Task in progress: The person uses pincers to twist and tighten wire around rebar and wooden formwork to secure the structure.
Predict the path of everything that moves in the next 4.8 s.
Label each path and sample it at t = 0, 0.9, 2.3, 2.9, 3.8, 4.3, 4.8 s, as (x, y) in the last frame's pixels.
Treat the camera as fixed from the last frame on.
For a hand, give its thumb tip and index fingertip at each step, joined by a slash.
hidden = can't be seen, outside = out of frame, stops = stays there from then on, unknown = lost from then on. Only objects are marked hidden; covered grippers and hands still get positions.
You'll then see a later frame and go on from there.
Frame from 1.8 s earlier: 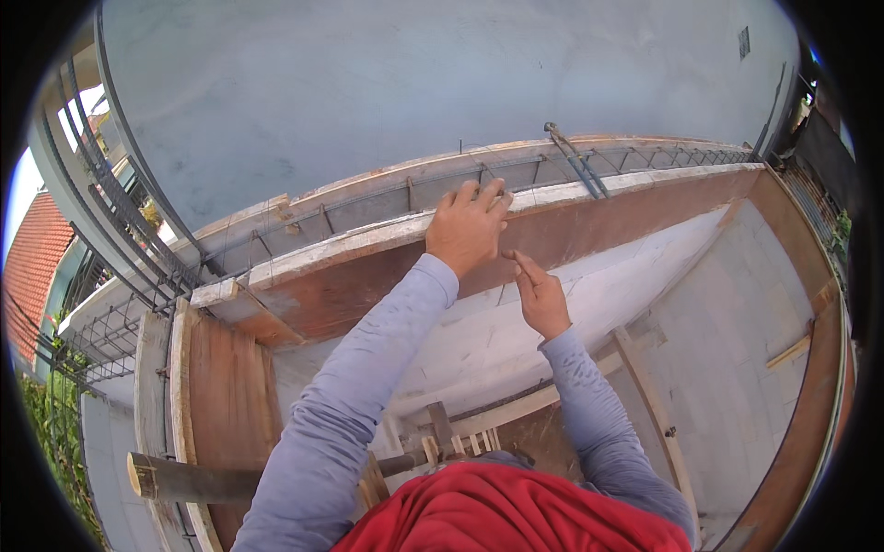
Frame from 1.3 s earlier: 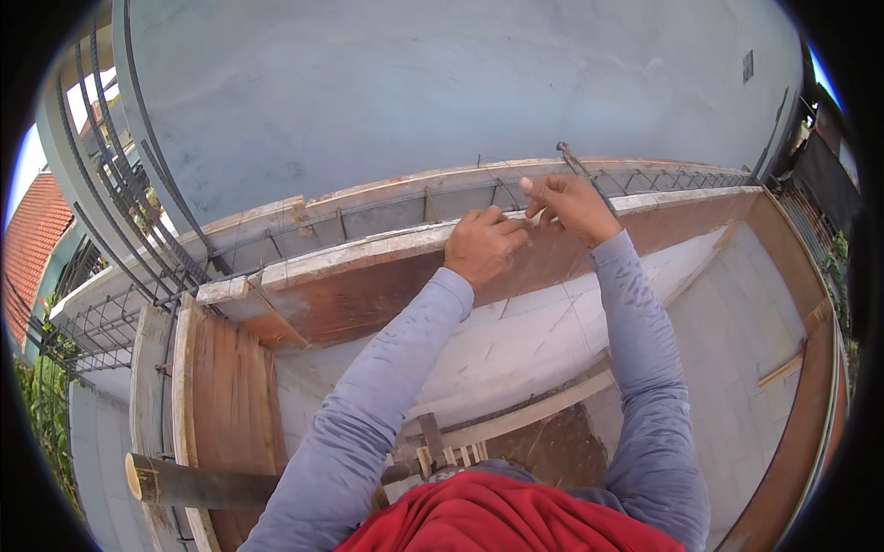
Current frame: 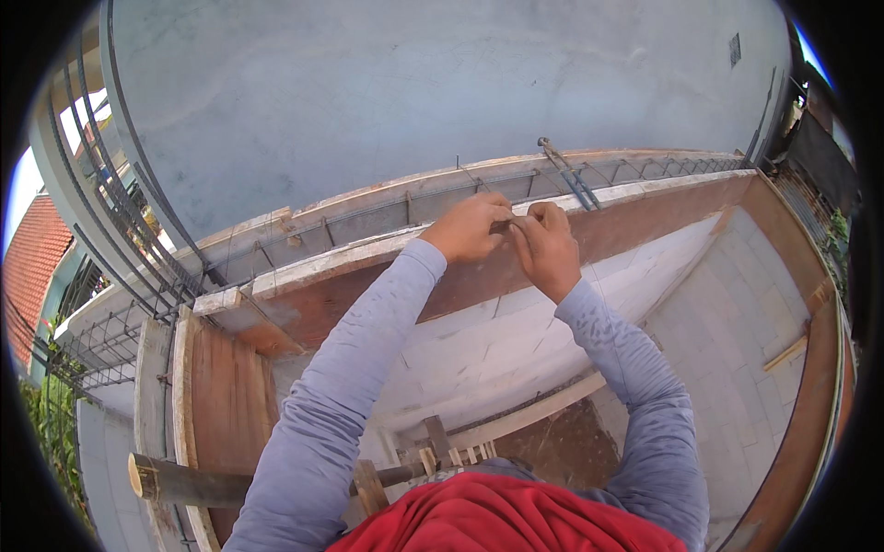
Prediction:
steel pincers with blue handles: (568, 171) (568, 171) (574, 252) (577, 234) (573, 231) (569, 236) (562, 228)
long thin tie wire: (508, 225) (515, 262) (521, 270) (533, 252) (530, 249) (537, 252) (503, 218)
left hand: (508, 225)/(509, 220) (513, 230)/(526, 193) (521, 237)/(529, 243) (536, 265)/(534, 245) (539, 267)/(526, 237) (547, 272)/(534, 242) (491, 245)/(487, 230)
right hand: (519, 227)/(523, 221) (654, 181)/(656, 179) (600, 284)/(583, 245) (589, 241)/(576, 208) (580, 253)/(563, 227) (572, 257)/(566, 232) (581, 231)/(579, 221)

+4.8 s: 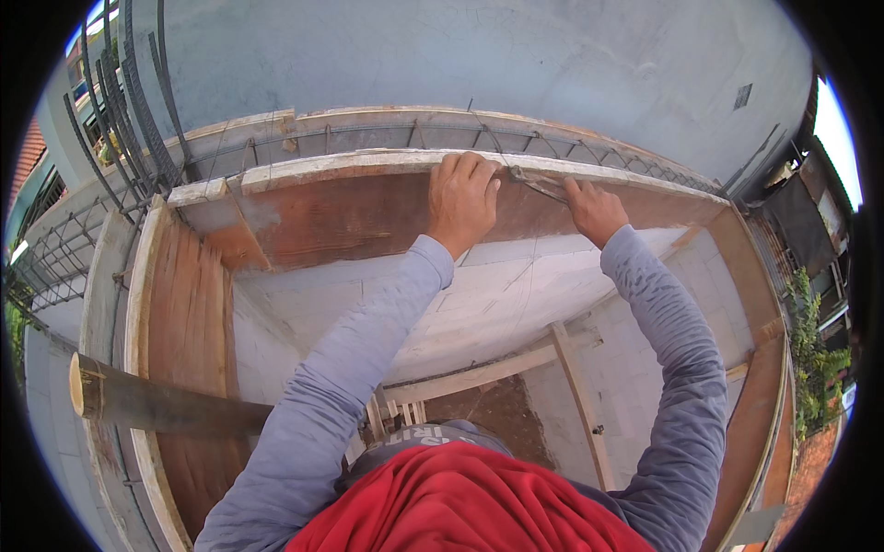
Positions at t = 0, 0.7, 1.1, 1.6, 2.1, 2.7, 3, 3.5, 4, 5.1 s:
steel pincers with blue handles: (555, 190) (546, 231) (545, 234) (550, 227) (560, 223) (561, 214) (565, 205) (563, 210) (567, 217) (558, 212)
long thin tie wire: (503, 168) (512, 166) (518, 174) (515, 171) (521, 174) (513, 170) (510, 166) (510, 166) (512, 170) (503, 166)
left hand: (497, 183)/(498, 168) (497, 176)/(499, 162) (536, 159)/(540, 177) (539, 167)/(548, 190) (548, 162)/(553, 184) (536, 158)/(543, 177) (537, 156)/(544, 178) (538, 158)/(549, 178) (538, 163)/(544, 187) (529, 162)/(539, 176)
right hand: (574, 197)/(573, 188) (546, 215)/(544, 245) (529, 236)/(531, 250) (572, 228)/(560, 264) (585, 232)/(585, 256) (583, 225)/(584, 252) (577, 226)/(600, 229) (570, 236)/(588, 238) (575, 245)/(594, 232) (561, 246)/(585, 231)

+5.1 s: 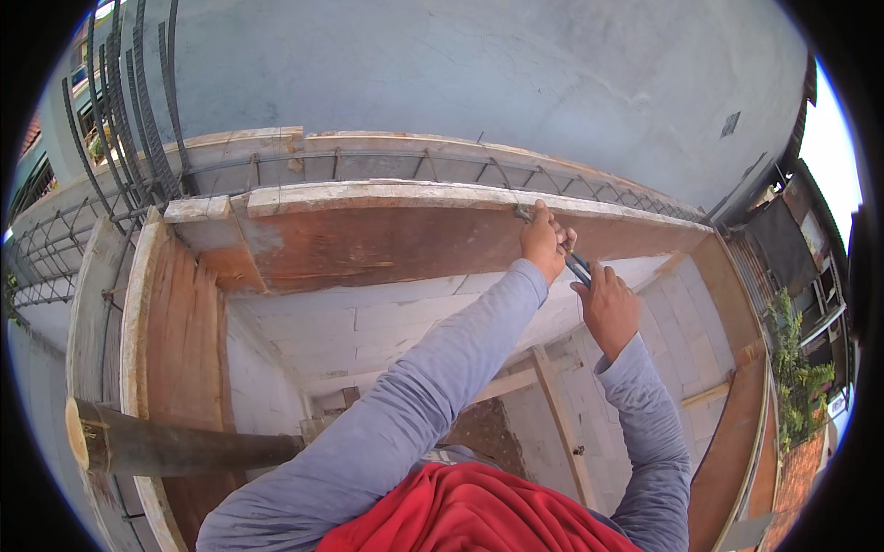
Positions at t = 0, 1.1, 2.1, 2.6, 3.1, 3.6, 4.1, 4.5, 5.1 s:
steel pincers with blue handles: (566, 253) (466, 344) (606, 168) (491, 189) (396, 202) (410, 197) (412, 194) (408, 345) (568, 206)
left hand: (540, 200)/(548, 215) (344, 295)/(364, 317) (424, 196)/(425, 185) (414, 188)/(430, 160) (405, 200)/(389, 174) (416, 204)/(399, 186) (415, 195)/(398, 179) (359, 283)/(385, 258) (429, 151)/(415, 157)
right hand: (568, 286)/(590, 271) (487, 368)/(479, 339) (574, 181)/(577, 174) (471, 225)/(478, 221) (420, 140)/(429, 121) (411, 144)/(412, 136) (411, 141)/(414, 132) (397, 402)/(383, 349) (567, 223)/(567, 195)

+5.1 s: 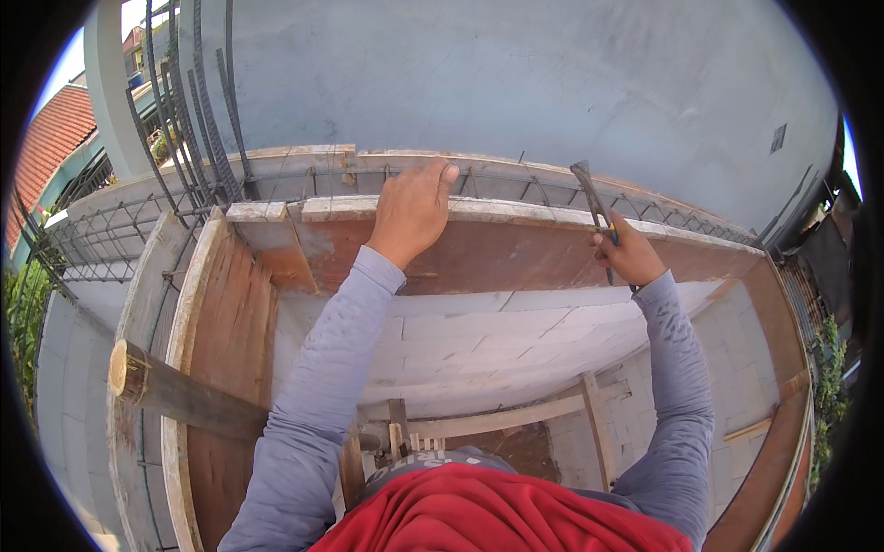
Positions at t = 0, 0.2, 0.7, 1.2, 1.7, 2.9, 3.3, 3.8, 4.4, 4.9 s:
steel pincers with blue handles: (599, 221) (592, 166) (553, 140) (556, 141) (539, 117) (494, 251) (476, 165) (492, 181) stops
small steel nail: (522, 156) (522, 156) (522, 156) (523, 163) (513, 152) (354, 279) (365, 301) (460, 292) (436, 329) (376, 357)
left hand: (455, 167)/(446, 173) (466, 184)/(455, 192) (465, 185)/(453, 193) (465, 186)/(454, 193) (460, 188)/(449, 194) (362, 291)/(376, 303) (371, 317)/(390, 327) (379, 342)/(394, 339) (415, 334)/(419, 335) (370, 342)/(384, 354)
right hand: (598, 237)/(600, 210) (607, 177)/(587, 152) (569, 136)/(564, 131) (562, 145)/(577, 129) (552, 110)/(558, 92) (490, 270)/(489, 275) (455, 180)/(483, 158) (454, 304)/(441, 297) (432, 350)/(431, 343) (470, 319)/(478, 310)

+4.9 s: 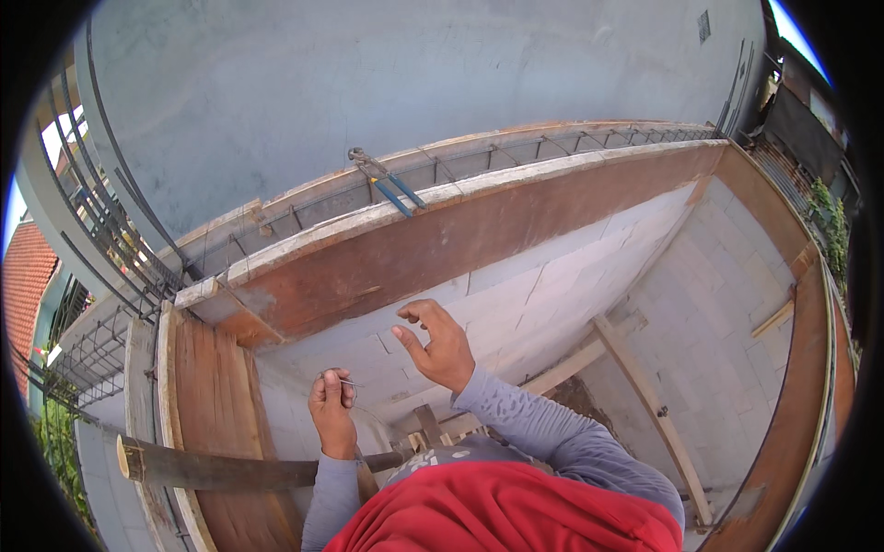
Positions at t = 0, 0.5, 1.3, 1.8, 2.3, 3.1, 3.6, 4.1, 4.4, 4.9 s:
small steel nail: (347, 382) (337, 402) (339, 416) (342, 418) (348, 418) (341, 403) (267, 358) (302, 192) (304, 187) (293, 199)
short piece of thin wire: hidden hidden hidden hidden hidden (334, 422) (285, 439) (248, 457) (217, 475) hidden
left hand: (328, 373)/(347, 379) (318, 392)/(332, 397) (325, 406)/(339, 411) (324, 408)/(336, 412) (331, 408)/(345, 412) (346, 409)/(347, 406) (297, 436)/(296, 439) (255, 450)/(268, 452) (226, 466)/(227, 463) unknown
right hand: (404, 323)/(411, 311) (520, 151)/(525, 156) (533, 167)/(535, 153) (512, 132)/(531, 131) (512, 135)/(533, 132) (363, 433)/(353, 419) (290, 365)/(280, 356) (296, 204)/(300, 208) (294, 200)/(297, 204) (294, 208)/(297, 201)

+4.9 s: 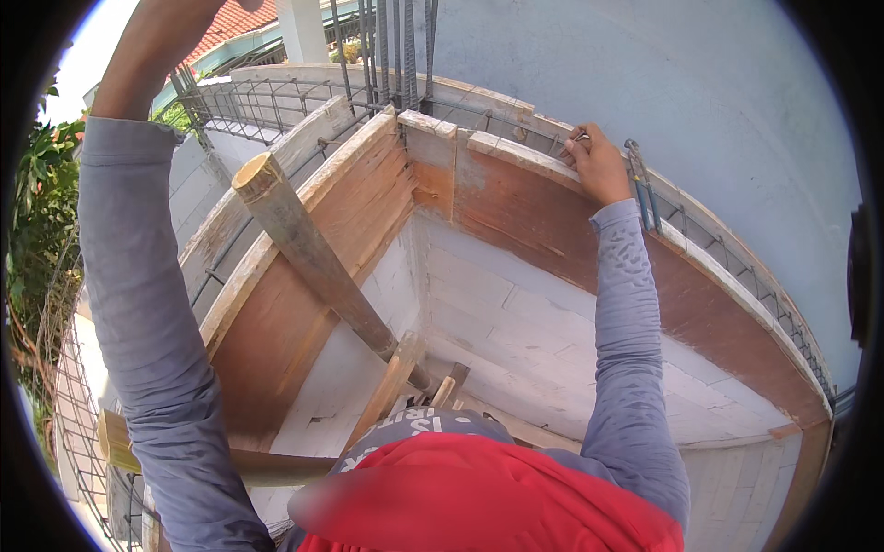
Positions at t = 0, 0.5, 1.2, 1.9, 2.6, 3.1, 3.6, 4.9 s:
small steel nail: (580, 138) (610, 157) (594, 167) hidden hidden hidden hidden hidden
short piece of thin wire: hidden hidden hidden (421, 50) (513, 44) (513, 121) (457, 149) (370, 65)
left hand: outside outside (307, 54)/(292, 64) (387, 26)/(389, 26) (435, 21)/(429, 39) (391, 45)/(429, 42) (337, 60)/(338, 56) (348, 82)/(357, 91)
right hand: (575, 144)/(580, 141) (598, 158)/(602, 153) (579, 162)/(582, 163) (567, 131)/(562, 115) (590, 99)/(562, 103) (577, 194)/(571, 197) (576, 221)/(551, 222) (399, 59)/(392, 54)

